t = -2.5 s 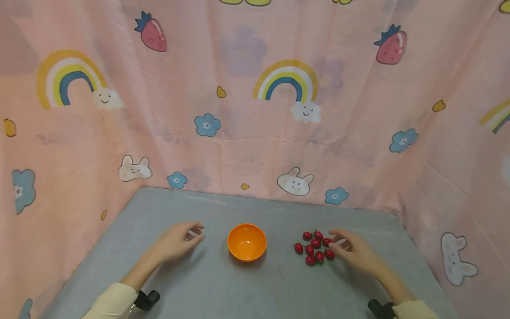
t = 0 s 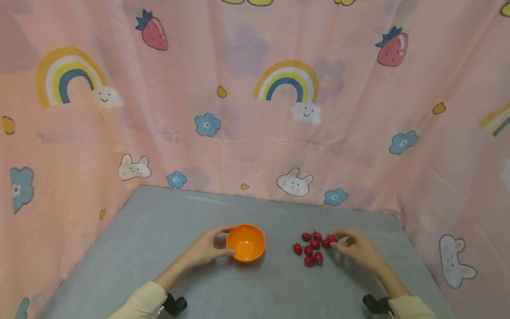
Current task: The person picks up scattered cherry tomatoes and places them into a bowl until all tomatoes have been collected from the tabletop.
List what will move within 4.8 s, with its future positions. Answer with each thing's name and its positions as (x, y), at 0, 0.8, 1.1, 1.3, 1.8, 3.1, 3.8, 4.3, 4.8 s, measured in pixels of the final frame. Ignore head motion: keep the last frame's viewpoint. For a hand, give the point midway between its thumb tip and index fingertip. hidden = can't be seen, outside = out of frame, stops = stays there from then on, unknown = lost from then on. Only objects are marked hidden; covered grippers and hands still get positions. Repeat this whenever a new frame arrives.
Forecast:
red cherry tomato: (331, 239) (304, 229) (294, 227) (289, 226) (276, 228) (241, 248) stops
right hand: (336, 239) (309, 231) (300, 229) (295, 228) (281, 229) (272, 236) (298, 234) (317, 236) (331, 238)

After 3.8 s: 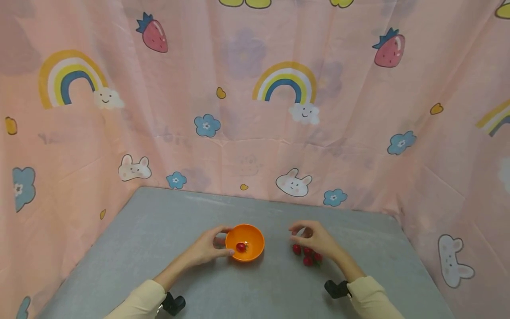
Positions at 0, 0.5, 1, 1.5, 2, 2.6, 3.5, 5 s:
red cherry tomato: (326, 243) (326, 243) (326, 243) (326, 243) (326, 243) (328, 241) (315, 232) (276, 232)
right hand: (296, 234) (315, 236) (330, 238) (331, 240) (330, 242) (332, 240) (319, 233) (281, 232)

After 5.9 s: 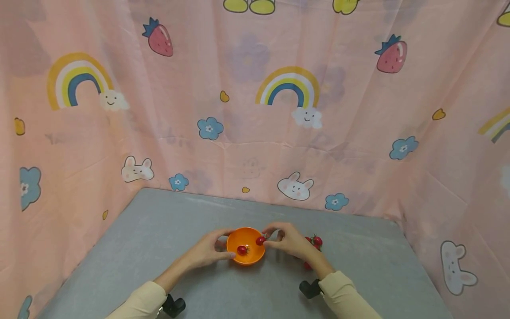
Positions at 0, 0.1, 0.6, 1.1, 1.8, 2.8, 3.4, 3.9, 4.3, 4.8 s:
red cherry tomato: (261, 240) (248, 256) stops
pair of red cherry tomatoes: (313, 263) (313, 263) (313, 263) (313, 263) (313, 263) (313, 263) (314, 262) (320, 258) (318, 253) (308, 243)
right hand: (269, 238) (271, 237) (286, 237) (302, 239) (320, 248) (323, 260) (322, 260) (327, 253) (326, 249) (317, 240)

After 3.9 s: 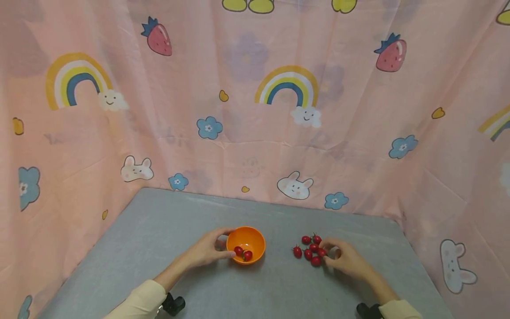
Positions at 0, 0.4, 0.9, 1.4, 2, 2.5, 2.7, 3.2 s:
pair of red cherry tomatoes: (320, 257) (318, 252) (308, 243) (293, 238) (277, 238) (268, 239) (265, 240) (271, 239)
right hand: (327, 252) (326, 248) (316, 239) (302, 235) (286, 235) (277, 236) (274, 237) (280, 235)

